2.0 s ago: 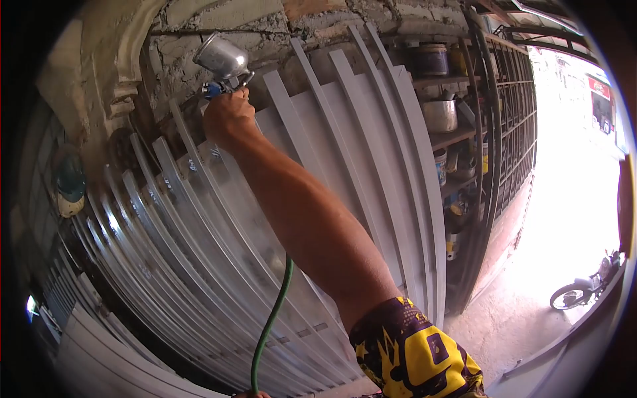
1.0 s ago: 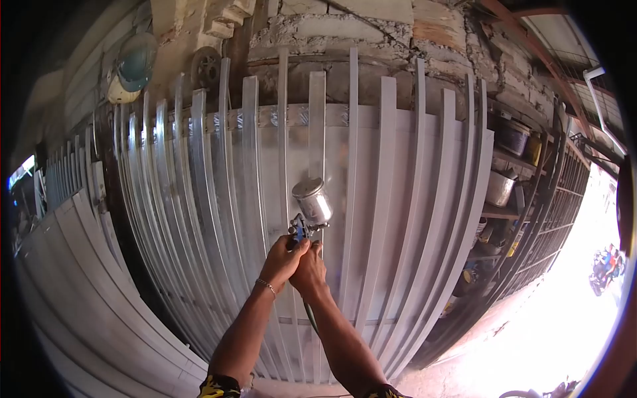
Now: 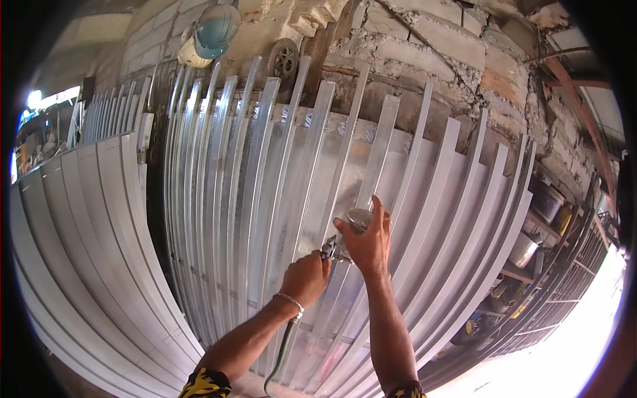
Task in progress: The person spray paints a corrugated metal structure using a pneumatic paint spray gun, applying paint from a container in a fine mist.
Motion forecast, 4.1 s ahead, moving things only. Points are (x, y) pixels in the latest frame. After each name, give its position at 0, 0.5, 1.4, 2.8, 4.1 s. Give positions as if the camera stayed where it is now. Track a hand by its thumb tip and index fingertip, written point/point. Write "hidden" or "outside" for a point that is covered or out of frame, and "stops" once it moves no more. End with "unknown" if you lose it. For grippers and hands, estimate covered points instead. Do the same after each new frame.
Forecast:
paint spray gun with metal cup: (343, 244) (348, 252) (363, 229) (387, 72) (339, 215)
green air hose: (280, 360) (276, 358) (270, 340) (308, 267) (271, 344)
left hand: (328, 259)/(317, 263) (333, 261)/(322, 264) (344, 246)/(340, 246) (385, 86)/(375, 94) (327, 234)/(320, 232)
right hand: (343, 224)/(377, 200) (366, 234)/(388, 202) (380, 233)/(408, 208) outside outside

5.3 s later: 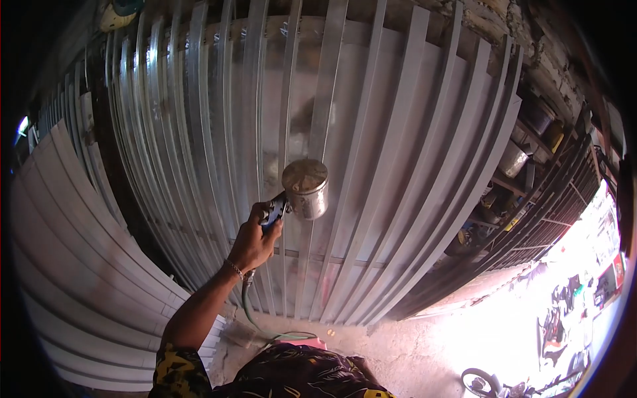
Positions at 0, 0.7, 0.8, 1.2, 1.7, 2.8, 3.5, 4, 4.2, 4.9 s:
paint spray gun with metal cup: (289, 201) (307, 122) (311, 105) (328, 38) outside outside (306, 90) (303, 189) (301, 218) (311, 183)
green air hose: (253, 322) (263, 293) (263, 285) (261, 252) (270, 203) (264, 222) (246, 295) (253, 325) (254, 339) (280, 327)
left hand: (279, 221)/(273, 210) (297, 144)/(287, 140) (301, 127)/(290, 124) (318, 56)/(308, 62) outside outside/(316, 3) (295, 115)/(285, 114) (290, 211)/(280, 199) (289, 238)/(279, 227) (302, 207)/(293, 196)

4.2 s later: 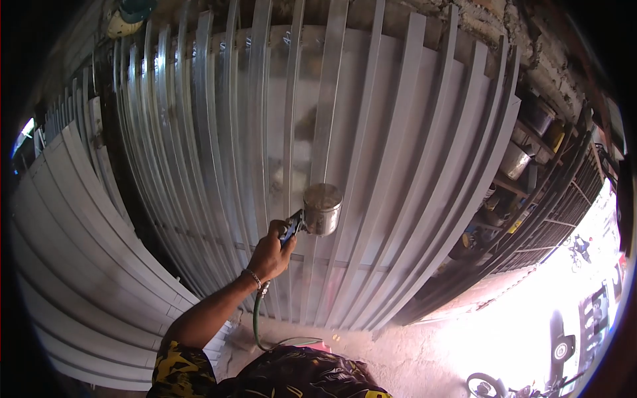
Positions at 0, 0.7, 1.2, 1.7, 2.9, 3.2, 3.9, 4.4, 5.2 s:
paint spray gun with metal cup: (305, 219) (314, 185) (329, 106) (360, 19) outside outside outside outside (306, 99)
green air hose: (258, 336) (283, 323) (283, 291) (285, 237) (287, 167) (258, 165) (254, 167) (236, 213) (220, 295)
left hand: (293, 239)/(284, 228) (306, 207)/(296, 198) (318, 126)/(307, 119) (351, 32)/(339, 35) outside outside outside outside (296, 124)/(283, 119)

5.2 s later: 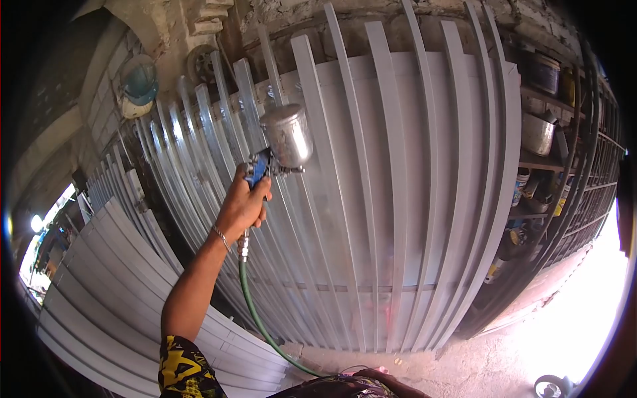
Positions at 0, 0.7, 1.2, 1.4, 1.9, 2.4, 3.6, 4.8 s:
paint spray gun with metal cup: (273, 155) (290, 236) (292, 221) (284, 198) (260, 117) (240, 38) (230, 11) (313, 129)
green air hose: (261, 328) (265, 361) (272, 348) (277, 338) (276, 309) (272, 264) (253, 249) (283, 320)
left hand: (267, 180)/(261, 177) (286, 257)/(280, 250) (288, 246)/(280, 236) (282, 223)/(273, 216) (257, 139)/(249, 137) (241, 57)/(241, 65) (229, 24)/(229, 33) (308, 150)/(297, 145)
right hand: (348, 375)/(345, 370) (357, 374)/(354, 369) (361, 377)/(358, 371) (364, 380)/(360, 374) (353, 376)/(350, 370) (339, 363)/(340, 360) (340, 358)/(341, 356) (370, 379)/(365, 373)

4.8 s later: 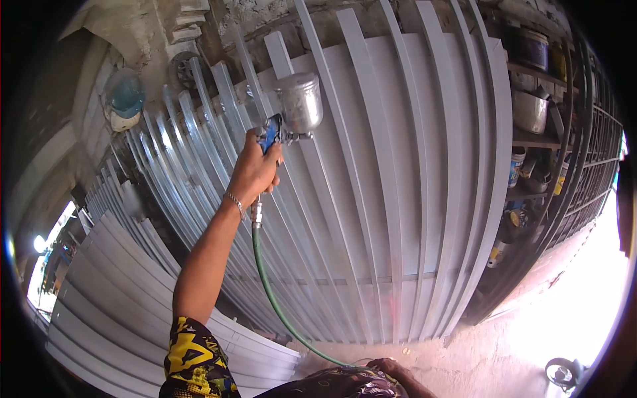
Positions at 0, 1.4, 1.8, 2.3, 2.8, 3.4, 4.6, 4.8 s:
paint spray gun with metal cup: (283, 123) (303, 258) (298, 254) (268, 173) (225, 76) (205, 22) (245, 154) (257, 192)
green air hose: (282, 316) (279, 369) (279, 362) (288, 335) (272, 286) (267, 246) (270, 337) (272, 348)
left hand: (278, 144)/(269, 141) (300, 278)/(291, 266) (296, 275)/(287, 268) (270, 196)/(262, 195) (227, 98)/(227, 102) (208, 41)/(211, 50) (242, 182)/(236, 177) (255, 218)/(251, 212)
right hand: (372, 372)/(367, 366) (388, 380)/(391, 377) (390, 385)/(391, 382) (379, 373)/(380, 370) (360, 360)/(363, 355) (349, 349)/(353, 347) (365, 370)/(366, 365) (371, 372)/(372, 368)

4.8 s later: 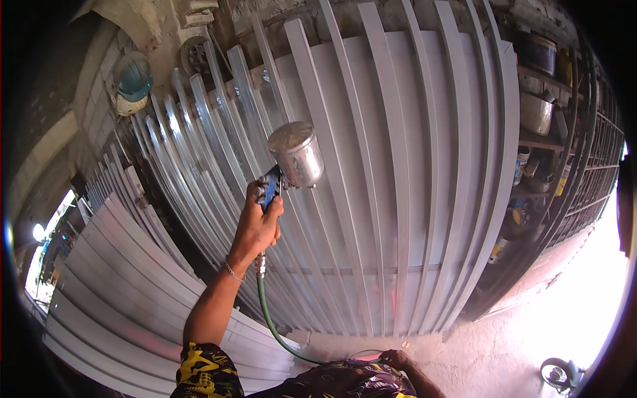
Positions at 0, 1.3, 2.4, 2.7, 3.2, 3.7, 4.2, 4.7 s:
paint spray gun with metal cup: (282, 174) (349, 264) (411, 275) (417, 260) (441, 210) (483, 113) outside outside
green air hose: (279, 338) (328, 350) (366, 348) (387, 345) (448, 328) (466, 313) (462, 280) (482, 234)
left hand: (279, 200)/(273, 194) (345, 285)/(329, 264) (401, 307)/(381, 271) (411, 298)/(390, 264) (406, 349)/(413, 325) (354, 343)/(356, 331) (342, 343)/(344, 339) (337, 355)/(340, 346)
right hand: (378, 362)/(379, 359) (349, 310)/(355, 296) (385, 288)/(391, 279) (393, 280)/(398, 271) (432, 238)/(428, 241) (480, 134)/(476, 136) outside outside

